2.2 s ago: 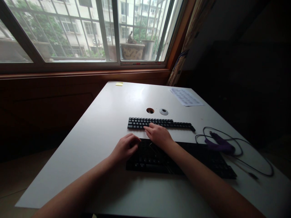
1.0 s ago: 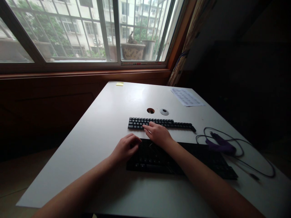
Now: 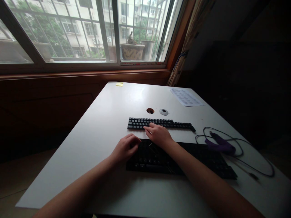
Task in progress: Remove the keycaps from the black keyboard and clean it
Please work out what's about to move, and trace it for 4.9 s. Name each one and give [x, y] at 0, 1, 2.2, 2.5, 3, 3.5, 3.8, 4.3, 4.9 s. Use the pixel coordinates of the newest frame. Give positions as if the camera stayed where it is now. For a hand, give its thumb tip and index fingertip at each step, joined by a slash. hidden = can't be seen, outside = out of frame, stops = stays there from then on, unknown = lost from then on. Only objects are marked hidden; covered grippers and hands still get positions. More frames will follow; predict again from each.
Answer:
wire keycap puller: [158, 156] [158, 156] [165, 158] [169, 166] [193, 161] [189, 160] [190, 159] [168, 147] [165, 151]
left hand: [137, 144]/[141, 144] [137, 145]/[141, 144] [130, 138]/[131, 139] [130, 138]/[131, 139] [130, 140]/[130, 140] stops
right hand: [146, 131]/[144, 128] [149, 130]/[146, 127] [174, 174]/[164, 165] [172, 172]/[165, 165] [193, 163]/[189, 160] [191, 161]/[192, 164] [191, 160]/[193, 165] [167, 148]/[172, 156] [163, 151]/[168, 159]

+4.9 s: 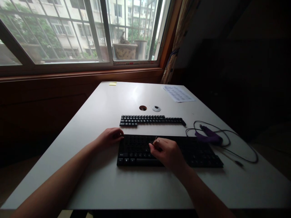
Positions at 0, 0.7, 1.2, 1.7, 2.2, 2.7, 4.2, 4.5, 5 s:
wire keycap puller: [154, 144] [156, 140] [152, 140] [150, 140] [150, 138] [155, 140] [163, 145] [163, 145] hidden
black keycap: hidden [146, 147] [139, 148] [136, 148] [133, 144] [133, 141] [134, 141] [134, 142] [135, 144]
purple cloth: [210, 136] [210, 136] [210, 136] [210, 136] [210, 136] [210, 136] [208, 133] [206, 133] [162, 138]
left hand: [122, 138]/[123, 137] [125, 137]/[126, 136] [137, 153]/[139, 144] [136, 151]/[137, 145] [132, 147]/[132, 142] [134, 144]/[133, 139] [133, 143]/[133, 139] [134, 144]/[133, 140] [135, 147]/[135, 142]
right hand: [152, 144]/[157, 151] [158, 138]/[160, 145] [155, 141]/[156, 146] [155, 141]/[154, 147] [155, 138]/[155, 144] [158, 138]/[159, 148] [202, 140]/[200, 138] [198, 139]/[198, 140] [154, 146]/[153, 147]

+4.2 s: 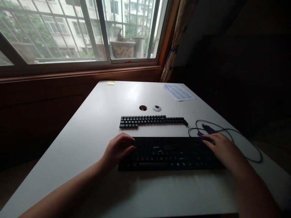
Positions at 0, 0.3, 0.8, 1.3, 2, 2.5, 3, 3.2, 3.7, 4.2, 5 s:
black keycap: [135, 144] [135, 145] [136, 147] [136, 149] [136, 152] [138, 151] [136, 152] stops
purple cloth: [211, 133] [209, 133] [165, 141] [156, 139] [157, 139] [157, 139] [156, 139] [155, 139] [155, 139] [155, 140] [153, 141]
left hand: [134, 147]/[134, 142] [135, 148]/[134, 143] [136, 151]/[136, 145] [138, 152]/[136, 148] [139, 155]/[136, 151] [139, 155]/[136, 149] [138, 155]/[136, 151] [138, 157]/[136, 152] stops
right hand: [204, 140]/[203, 137] [201, 139]/[201, 140] [156, 149]/[156, 150] [142, 149]/[138, 146] [144, 154]/[138, 152] [148, 150]/[143, 149] [144, 154]/[137, 150] [144, 155]/[138, 152] [144, 156]/[139, 153] [144, 156]/[139, 152] [144, 158]/[137, 154]

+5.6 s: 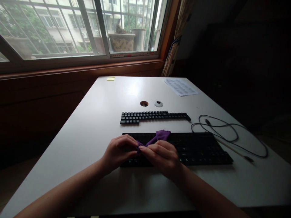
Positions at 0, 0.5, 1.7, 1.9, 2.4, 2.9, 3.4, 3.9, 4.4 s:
right hand: [146, 153]/[140, 148] [148, 157]/[141, 154] [147, 159]/[141, 154] [146, 160]/[140, 154] [146, 154]/[141, 150] [150, 149]/[146, 148] [146, 154]/[141, 150] [146, 154]/[142, 152] [151, 151]/[146, 149]

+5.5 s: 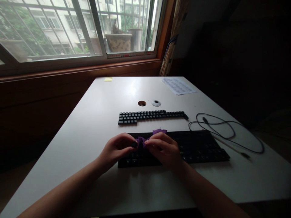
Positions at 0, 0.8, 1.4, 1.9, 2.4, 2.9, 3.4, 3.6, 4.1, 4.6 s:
black keycap: [135, 145] [135, 142] [133, 140] [131, 140] [135, 144] [136, 145] [137, 147] [137, 147] [136, 145] [138, 146]
left hand: [135, 149]/[135, 143] [133, 145]/[131, 142] [130, 141]/[131, 138] [132, 141]/[131, 137] [133, 148]/[133, 143] [135, 149]/[135, 143] [136, 151]/[136, 146] [135, 151]/[135, 146] [134, 149]/[134, 144] [136, 151]/[137, 146]
right hand: [149, 146]/[145, 144] [148, 147]/[145, 145] [148, 147]/[145, 145] [149, 147]/[145, 144] [147, 146]/[144, 144] [142, 150]/[138, 143] [144, 151]/[138, 146] [144, 151]/[139, 149] [146, 149]/[147, 145] [144, 150]/[142, 148]

